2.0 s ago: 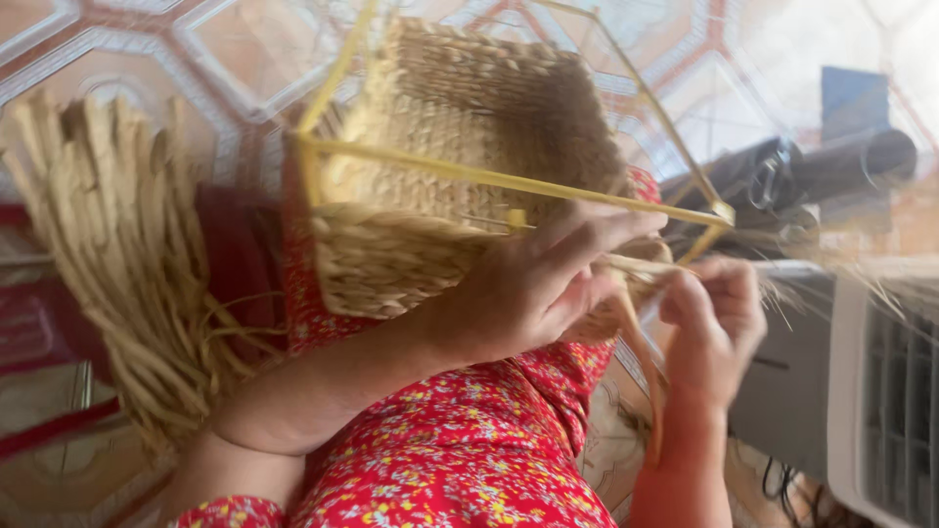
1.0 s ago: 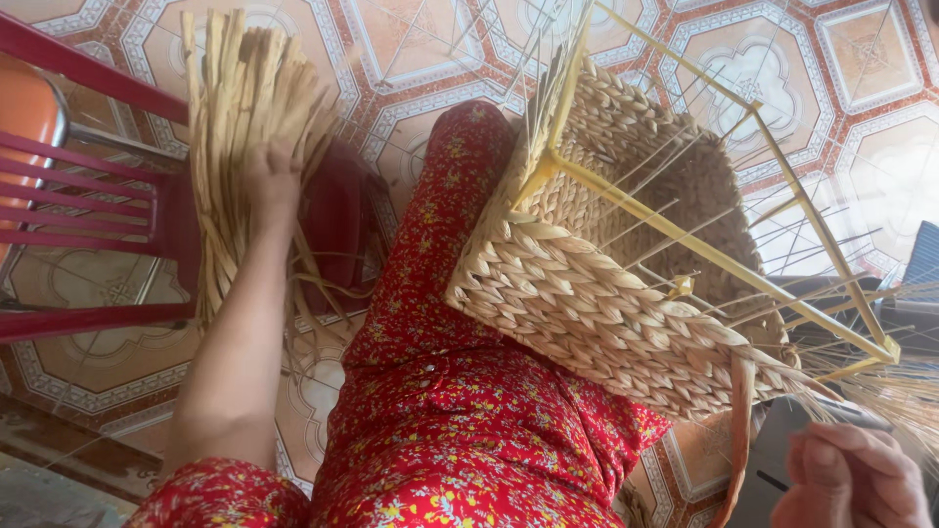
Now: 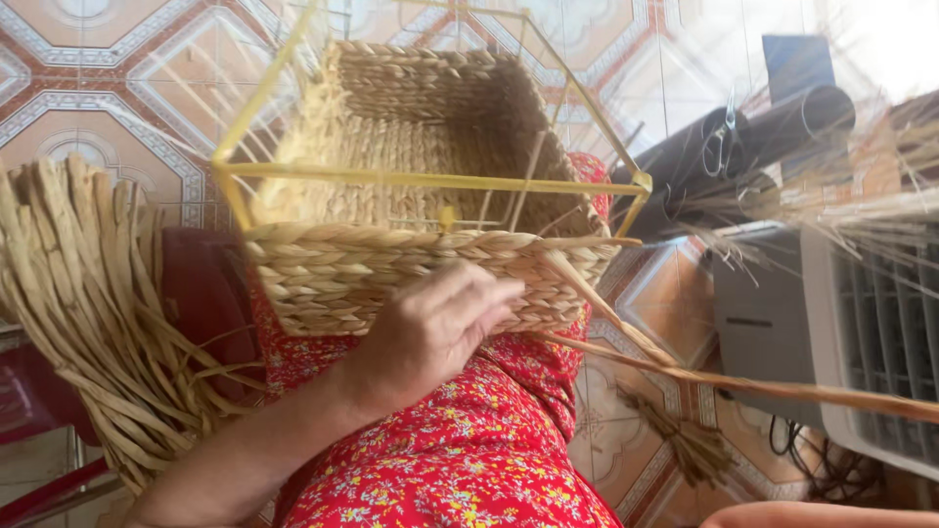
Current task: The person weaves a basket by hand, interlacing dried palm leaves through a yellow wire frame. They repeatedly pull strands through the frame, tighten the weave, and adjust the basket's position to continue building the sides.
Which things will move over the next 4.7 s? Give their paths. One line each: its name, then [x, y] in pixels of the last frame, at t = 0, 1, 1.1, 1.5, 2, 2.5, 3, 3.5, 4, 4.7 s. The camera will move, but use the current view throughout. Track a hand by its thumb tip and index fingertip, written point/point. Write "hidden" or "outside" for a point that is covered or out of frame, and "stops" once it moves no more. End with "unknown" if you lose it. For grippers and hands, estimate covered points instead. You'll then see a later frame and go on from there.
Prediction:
woven basket on yellow wire frame: [425, 191] [445, 162] [444, 161] [441, 165] [436, 171] [438, 170] [443, 168] [447, 168] [433, 178] [435, 180]
dried palm leaf strand: [734, 384] [621, 332] [624, 341] [582, 273] [783, 278] [652, 237] [667, 234] [769, 215] [764, 167] [617, 322]
left hand: [514, 318]/[518, 291] [549, 268]/[565, 253] [556, 262]/[570, 251] [576, 232]/[574, 215] [568, 233]/[568, 222] [592, 238]/[609, 226] [580, 263]/[602, 201] [611, 248]/[604, 232] [598, 245]/[586, 236] [603, 245]/[613, 227]
right hand: [931, 321]/[938, 302] [585, 258]/[592, 215] [576, 254]/[589, 232] [585, 308]/[604, 288] [596, 241]/[584, 226] [672, 251]/[685, 237] [596, 303]/[638, 253] [676, 267]/[681, 244] [632, 209]/[644, 194] [661, 242]/[662, 210]

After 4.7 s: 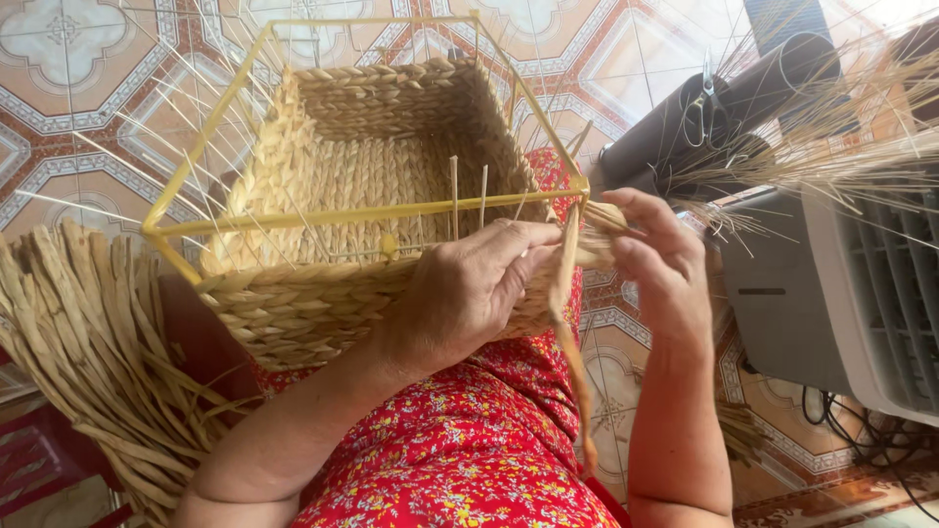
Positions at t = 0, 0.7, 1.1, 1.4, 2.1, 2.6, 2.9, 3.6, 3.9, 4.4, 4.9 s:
woven basket on yellow wire frame: [381, 208] [406, 215] [402, 215] [387, 207] [380, 214] [370, 234] [429, 223] [397, 203] [381, 201] stops
dried palm leaf strand: [565, 330] [480, 280] [645, 214] [642, 205] [345, 159] [191, 134] [333, 111] [303, 230] [242, 207] [267, 195] [287, 214]
left hand: [543, 254]/[551, 236] [162, 316]/[187, 275] [422, 311]/[447, 308] [552, 254]/[563, 231] [582, 237]/[580, 222] [69, 184]/[41, 165] [134, 191]/[116, 163] [258, 211]/[238, 205] [227, 211]/[224, 211] [266, 209]/[264, 197] [239, 189]/[246, 182]
right hand: [621, 239]/[617, 206] [691, 215]/[672, 213] [742, 222]/[726, 239] [739, 230]/[682, 234] [598, 216]/[594, 195] [694, 125]/[680, 105] [690, 154]/[667, 134] [601, 203]/[596, 195] [315, 241]/[292, 224] [300, 208]/[281, 173] [284, 294]/[288, 263]

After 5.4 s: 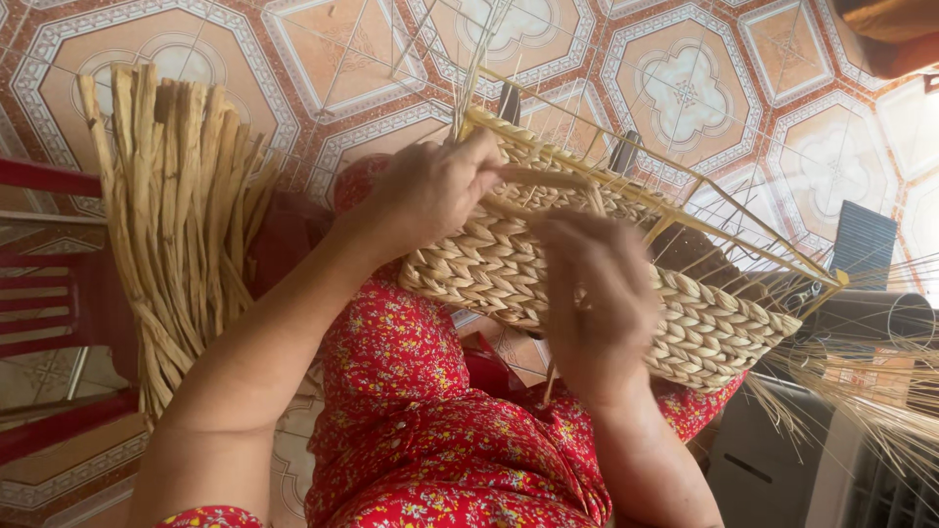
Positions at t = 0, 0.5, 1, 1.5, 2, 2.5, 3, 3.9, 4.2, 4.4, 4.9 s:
dried palm leaf strand: [546, 177] [539, 161] [536, 215] [542, 212] [538, 204] [552, 272] [538, 265] stops
dried palm leaf strand: hidden hidden hidden hidden hidden hidden hidden [208, 199] [553, 348] [588, 422] [616, 260]
left hand: [500, 173]/[494, 178] [492, 169]/[489, 171] [505, 176]/[506, 187] [517, 206]/[524, 190] [523, 177]/[520, 188] [537, 187]/[546, 188] [179, 167]/[180, 160] [197, 227]/[232, 215] [481, 380]/[497, 373] [523, 330]/[528, 307] [534, 204]/[527, 202]
right hand: [554, 229]/[548, 222] [553, 201]/[543, 188] [563, 237]/[572, 225] [562, 229]/[557, 206] [528, 215]/[537, 196] [572, 248]/[581, 248] [799, 328]/[807, 304] [799, 337]/[789, 310] [672, 343]/[649, 285] [773, 333]/[753, 303] [676, 318]/[686, 303]

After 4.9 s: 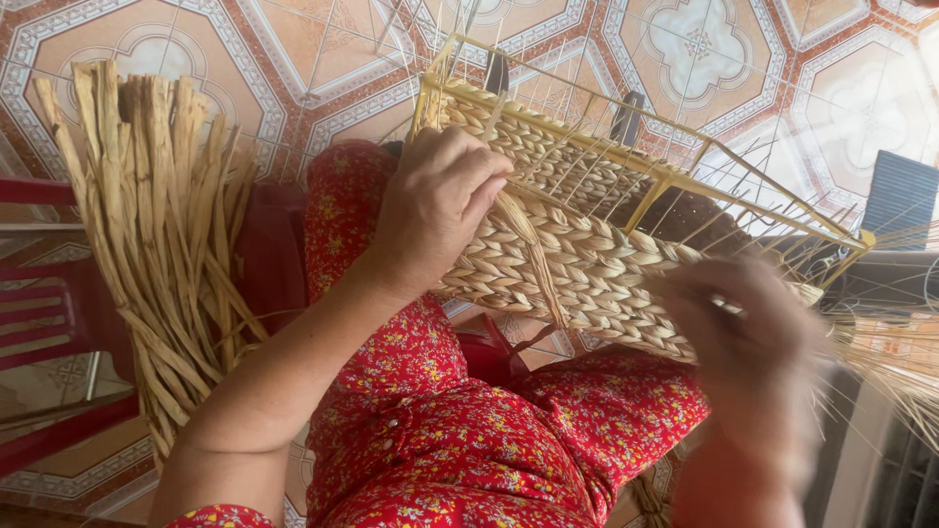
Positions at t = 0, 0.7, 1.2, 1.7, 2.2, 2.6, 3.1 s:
dried palm leaf strand: [534, 249] [534, 249] [534, 249] [512, 263] hidden hidden hidden
dried palm leaf strand: [602, 235] [660, 306] [565, 213] [638, 295] [549, 215] [600, 203] [559, 306]
left hand: [513, 179]/[504, 177] [498, 203]/[503, 195] [496, 204]/[486, 208] [503, 199]/[503, 185] [520, 200]/[516, 209] [530, 187]/[510, 180] [524, 178]/[512, 189]
right hand: [668, 293]/[678, 277] [517, 194]/[521, 183] [628, 289]/[633, 279] [508, 191]/[526, 182] [563, 244]/[571, 221] [559, 228]/[558, 202] [569, 245]/[590, 200]

